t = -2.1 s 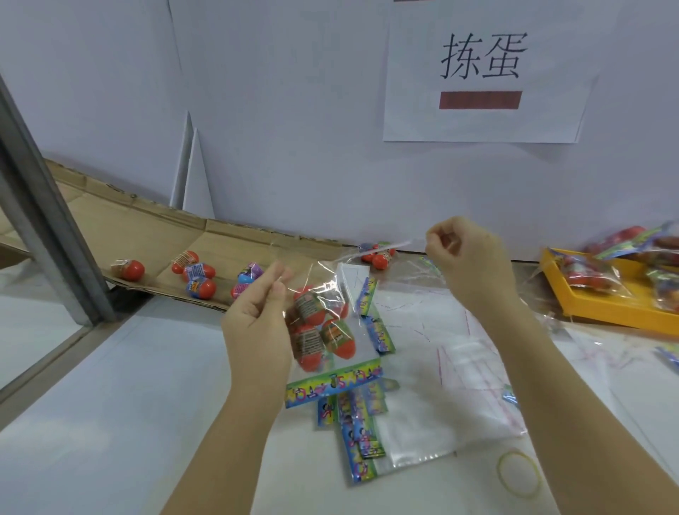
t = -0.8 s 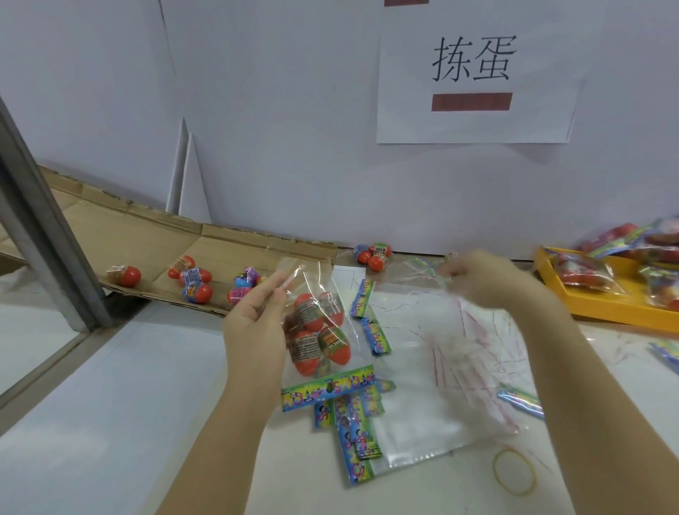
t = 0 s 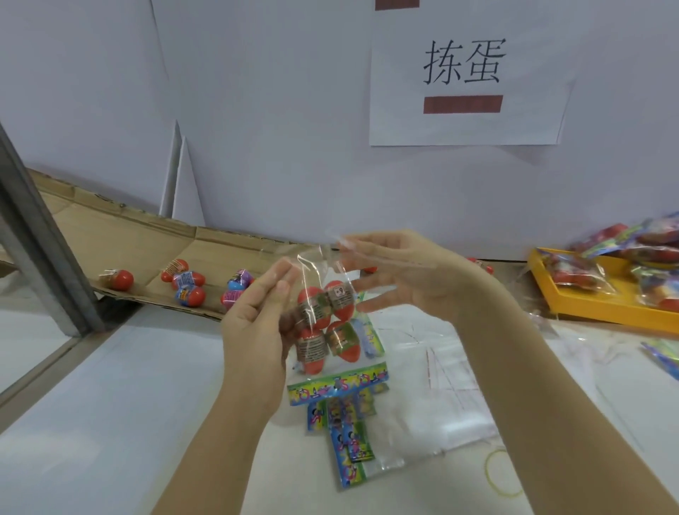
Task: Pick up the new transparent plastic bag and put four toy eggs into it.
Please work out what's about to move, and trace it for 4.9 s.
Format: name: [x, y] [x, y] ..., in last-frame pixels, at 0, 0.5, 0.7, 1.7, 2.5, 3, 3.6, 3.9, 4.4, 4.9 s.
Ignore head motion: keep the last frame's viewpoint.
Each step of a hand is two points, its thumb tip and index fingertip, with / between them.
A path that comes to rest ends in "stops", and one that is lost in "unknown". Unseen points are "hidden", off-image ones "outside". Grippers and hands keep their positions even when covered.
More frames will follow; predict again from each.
clear bag filled with four red toy eggs: [329, 327] [322, 323] [318, 322] [330, 327] [332, 325] [340, 320] [343, 323] [344, 326] [357, 334] [362, 329]
thin adhesive backing strip: [384, 258] [372, 278] [368, 252] hidden hidden hidden hidden hidden hidden hidden
left hand: [285, 284]/[288, 261] [276, 283]/[278, 258] [269, 282]/[271, 258] [283, 281]/[292, 258] [289, 286]/[293, 270] [293, 289]/[295, 273] [296, 293]/[300, 271] [296, 293]/[309, 277] [302, 291]/[305, 294] [294, 311]/[300, 323]
right hand: [346, 250]/[330, 253] [410, 272]/[389, 266] [399, 243]/[396, 253] [344, 273]/[342, 280] [350, 265]/[345, 259] [352, 269]/[352, 268] [359, 274]/[352, 266] [367, 274]/[359, 265] [372, 268]/[370, 266] [372, 260]/[377, 259]

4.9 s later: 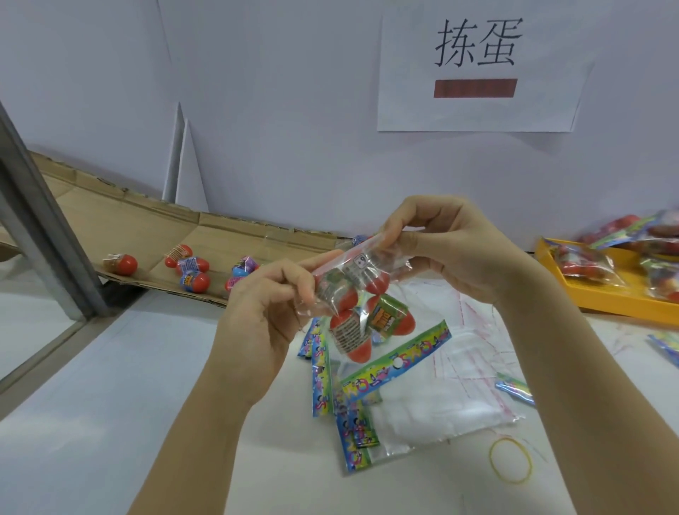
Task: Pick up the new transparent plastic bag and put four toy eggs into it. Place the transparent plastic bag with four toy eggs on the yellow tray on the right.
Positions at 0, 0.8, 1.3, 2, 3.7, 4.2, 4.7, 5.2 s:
clear bag filled with four red toy eggs: [371, 316] [360, 295] [359, 273] [329, 248] hidden hidden hidden hidden
clear plastic bag with colorful header: hidden hidden hidden [363, 354] [363, 354] [363, 354] [363, 354] [345, 370]
left hand: [301, 297]/[309, 309] [331, 298]/[302, 314] [322, 287]/[293, 253] [261, 250]/[329, 290] unknown
right hand: [382, 246]/[388, 245] [398, 223]/[382, 176] [383, 234]/[379, 235] [350, 230]/[354, 215] unknown

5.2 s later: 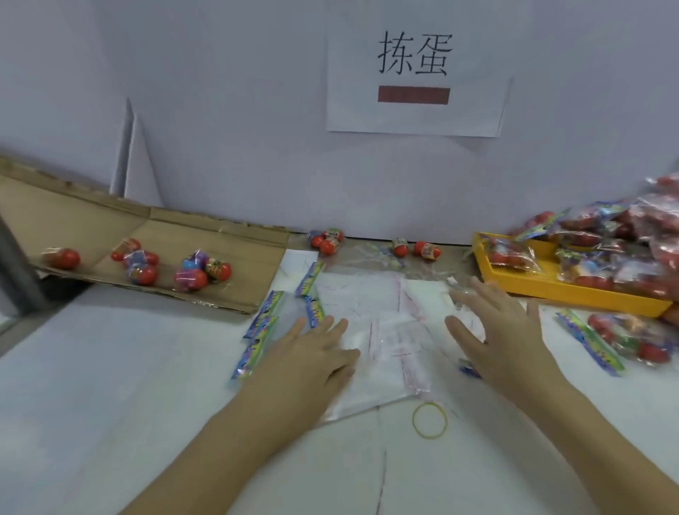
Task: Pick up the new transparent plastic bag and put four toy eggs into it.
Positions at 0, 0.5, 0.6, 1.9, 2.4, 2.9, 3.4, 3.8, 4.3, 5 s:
clear plastic bag with colorful header: [278, 345] [329, 289] [317, 297] [227, 261] [267, 265] [314, 292] [298, 315] [320, 325] [284, 335] [290, 311]
red toy egg with green wrapper: [219, 270] [219, 270] [219, 270] [240, 257] [325, 229] [325, 260] [319, 252] [319, 248] [305, 295] [291, 279]
left hand: [354, 354]/[364, 330] [301, 278]/[346, 270] [293, 265]/[346, 261] [251, 261]/[223, 224] [289, 283]/[222, 206] [307, 308]/[235, 199] [294, 282]/[295, 246] [295, 272]/[296, 276] [294, 271]/[279, 245] [298, 293]/[311, 277]
right hand: [449, 316]/[446, 291] [299, 377]/[330, 269] [304, 311]/[322, 254] [233, 285]/[218, 266] [317, 210]/[314, 212] [323, 239]/[314, 247] [321, 232]/[306, 246] [322, 231]/[304, 253] [297, 269]/[287, 274] [294, 227]/[284, 264]

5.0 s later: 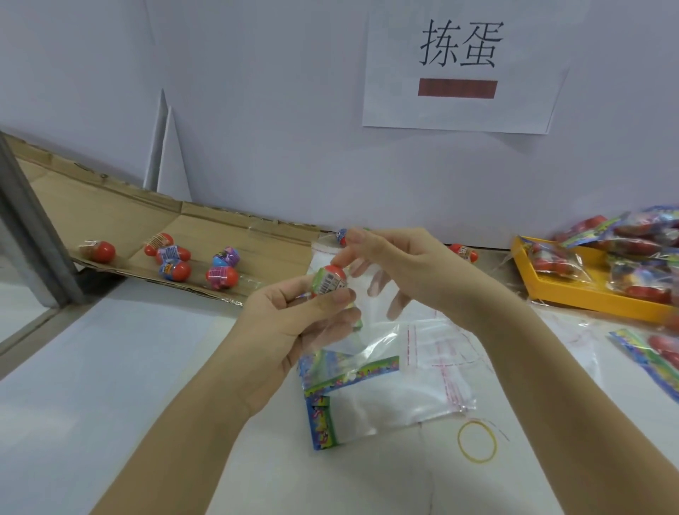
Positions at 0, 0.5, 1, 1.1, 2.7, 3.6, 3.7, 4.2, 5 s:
clear plastic bag with colorful header: [350, 324] [361, 345] [358, 317] [361, 303] [309, 232] [292, 231] [305, 235] [350, 255] [349, 259]
red toy egg with green wrapper: [329, 281] [334, 313] [335, 299] [342, 282] [289, 267] [272, 244] [280, 250] [323, 270] [314, 268]
red toy egg with pink wrapper: [222, 277] [222, 277] [222, 277] [222, 277] [222, 277] [322, 221] [332, 215] [384, 176] [344, 249]
left hand: [347, 300]/[356, 282] [349, 297]/[362, 279] [326, 259]/[345, 268] [353, 276]/[360, 286] [291, 249]/[308, 245] [291, 258]/[300, 245] [299, 263]/[308, 248] [341, 298]/[346, 264] [329, 284]/[344, 262]
right hand: [344, 228]/[327, 267] [340, 292]/[321, 289] [338, 278]/[332, 280] [346, 262]/[340, 263] [364, 225]/[355, 213] unknown

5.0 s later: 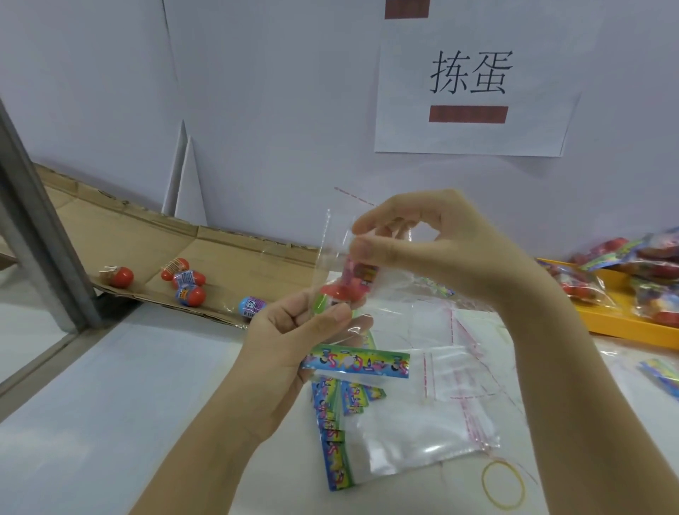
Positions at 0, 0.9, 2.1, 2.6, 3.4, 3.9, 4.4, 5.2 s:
clear plastic bag with colorful header: [366, 292] [370, 307] [371, 298] [336, 301] [326, 305] [273, 275] [285, 283] [294, 297]
red toy egg with green wrapper: [330, 299] [338, 307] [333, 308] [316, 289] [315, 289] [243, 269] [253, 272] [266, 286]
red toy egg with pink wrapper: [359, 276] [374, 301] [374, 309] [343, 304] [336, 314] [279, 285] [285, 300] [291, 315]
blue toy egg with purple wrapper: [253, 309] [253, 309] [253, 309] [253, 309] [253, 309] hidden hidden [392, 209]
left hand: [345, 317]/[360, 292] [359, 321]/[369, 296] [355, 312]/[354, 286] [326, 300]/[334, 274] [326, 296]/[332, 276] [269, 271]/[267, 251] [265, 270]/[269, 256] [282, 280]/[287, 277]
right hand: [350, 245]/[347, 238] [345, 227]/[366, 263] [354, 276]/[363, 276] [353, 269]/[357, 279] [363, 240]/[369, 266] [352, 225]/[368, 188] [300, 315]/[301, 301] [403, 173]/[398, 182]

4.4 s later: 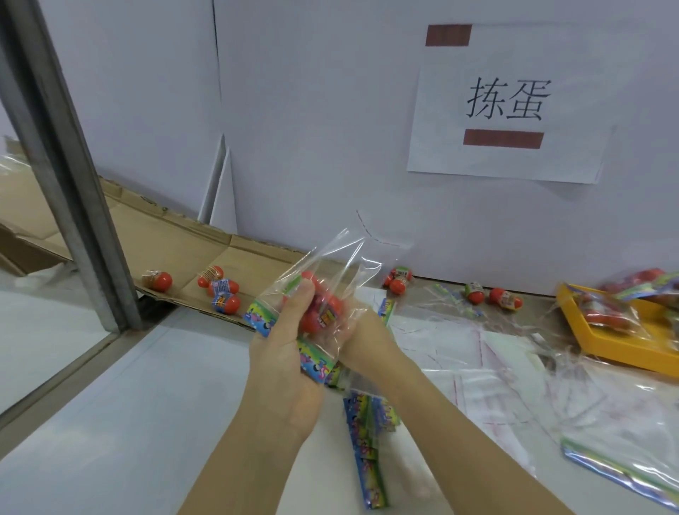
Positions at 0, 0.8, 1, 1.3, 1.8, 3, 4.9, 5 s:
clear plastic bag with colorful header: [329, 299] [336, 313] [333, 311] [337, 310] [344, 320] [330, 327] [253, 283] [267, 283]
red toy egg with green wrapper: [299, 288] [310, 301] [308, 300] [317, 297] [328, 304] [300, 321] [230, 291] [245, 291]
red toy egg with pink wrapper: [323, 314] [329, 329] [327, 328] [334, 324] [350, 331] [335, 342] [268, 298] [281, 293]
blue toy egg with purple wrapper: hidden [455, 242] [452, 237] [421, 237] [388, 280] [341, 302] [230, 257] [251, 258]
red toy egg with blue wrapper: [226, 303] [226, 303] [226, 303] [226, 303] [226, 303] [226, 303] [317, 244] [371, 221]
left hand: [312, 286]/[314, 272] [326, 297]/[329, 294] [324, 296]/[324, 290] [327, 297]/[335, 290] [344, 301]/[351, 289] [354, 315]/[353, 296] [270, 285]/[259, 264] [286, 295]/[272, 263]
right hand: [331, 329]/[331, 315] [451, 201]/[443, 208] [433, 200]/[435, 209] [399, 240]/[400, 217] [378, 295]/[384, 251] [355, 304]/[360, 286] [317, 248]/[315, 234] [377, 219]/[365, 202]

